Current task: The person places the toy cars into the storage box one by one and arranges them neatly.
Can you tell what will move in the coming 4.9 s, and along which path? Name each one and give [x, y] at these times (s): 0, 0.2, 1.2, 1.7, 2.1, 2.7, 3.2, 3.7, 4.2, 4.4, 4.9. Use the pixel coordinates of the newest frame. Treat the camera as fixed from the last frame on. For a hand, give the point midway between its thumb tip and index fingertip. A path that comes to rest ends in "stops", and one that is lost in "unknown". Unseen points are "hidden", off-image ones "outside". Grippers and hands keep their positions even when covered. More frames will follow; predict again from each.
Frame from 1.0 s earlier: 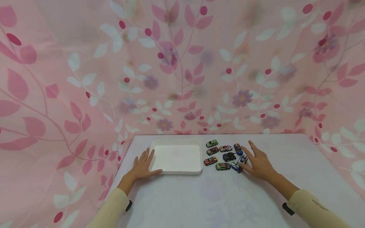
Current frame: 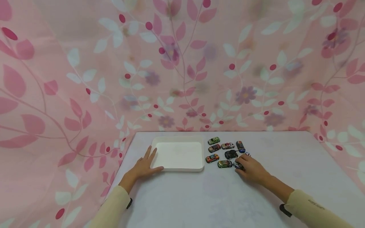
white, green and blue toy car: [238, 165] [240, 167] [234, 157] [197, 151] [179, 155] [163, 158] [161, 157] [161, 158] [159, 159] stops
right hand: [235, 167] [235, 168] [229, 157] [193, 152] [176, 157] [160, 161] [161, 160] [159, 160] stops

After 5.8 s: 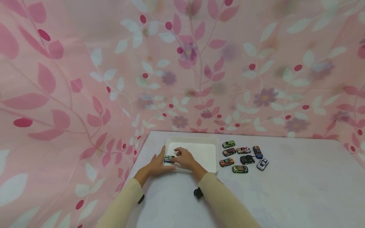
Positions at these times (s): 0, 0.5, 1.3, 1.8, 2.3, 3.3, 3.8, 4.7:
right hand: [170, 156] [178, 149] [200, 145] [223, 140] [245, 134] [249, 146] [244, 153] [238, 164]

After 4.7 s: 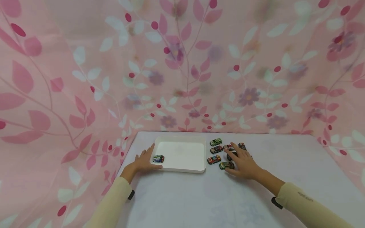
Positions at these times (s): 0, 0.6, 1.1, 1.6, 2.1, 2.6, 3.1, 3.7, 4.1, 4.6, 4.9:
olive green and black toy car: [227, 166] [225, 166] [223, 169] [224, 172] [216, 171] [212, 160] [185, 149] [174, 152] [172, 154] [165, 152] [163, 152]
right hand: [225, 161] [222, 168] [221, 173] [221, 175] [216, 173] [211, 161] [184, 151] [174, 152] [172, 153] [165, 152] [164, 153]

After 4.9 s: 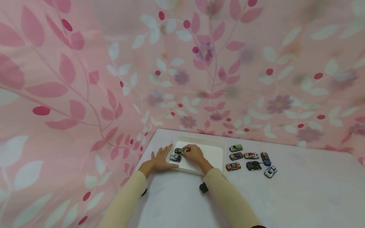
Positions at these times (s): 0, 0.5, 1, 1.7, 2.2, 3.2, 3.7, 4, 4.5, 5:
right hand: [181, 152] [180, 151] [181, 152] [181, 152] [181, 152] [182, 149] [184, 147] [193, 142] [206, 140] [218, 139]

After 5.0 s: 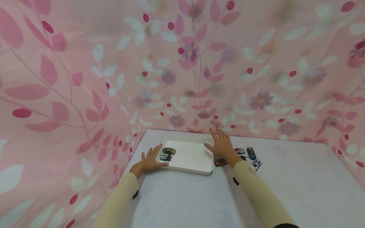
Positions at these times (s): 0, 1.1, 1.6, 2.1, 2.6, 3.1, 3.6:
bright green toy car: [224, 145] [224, 145] [223, 145] [224, 144] [224, 142] [223, 138] [202, 128]
right hand: [207, 137] [221, 137] [220, 143] [221, 144] [223, 144] [222, 141] [201, 129]

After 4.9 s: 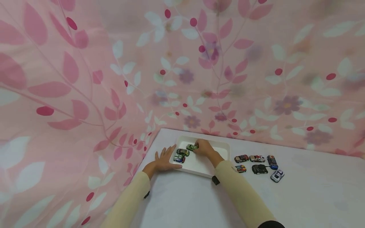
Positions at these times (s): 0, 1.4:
bright green toy car: [192, 148] [184, 145]
right hand: [193, 149] [186, 146]

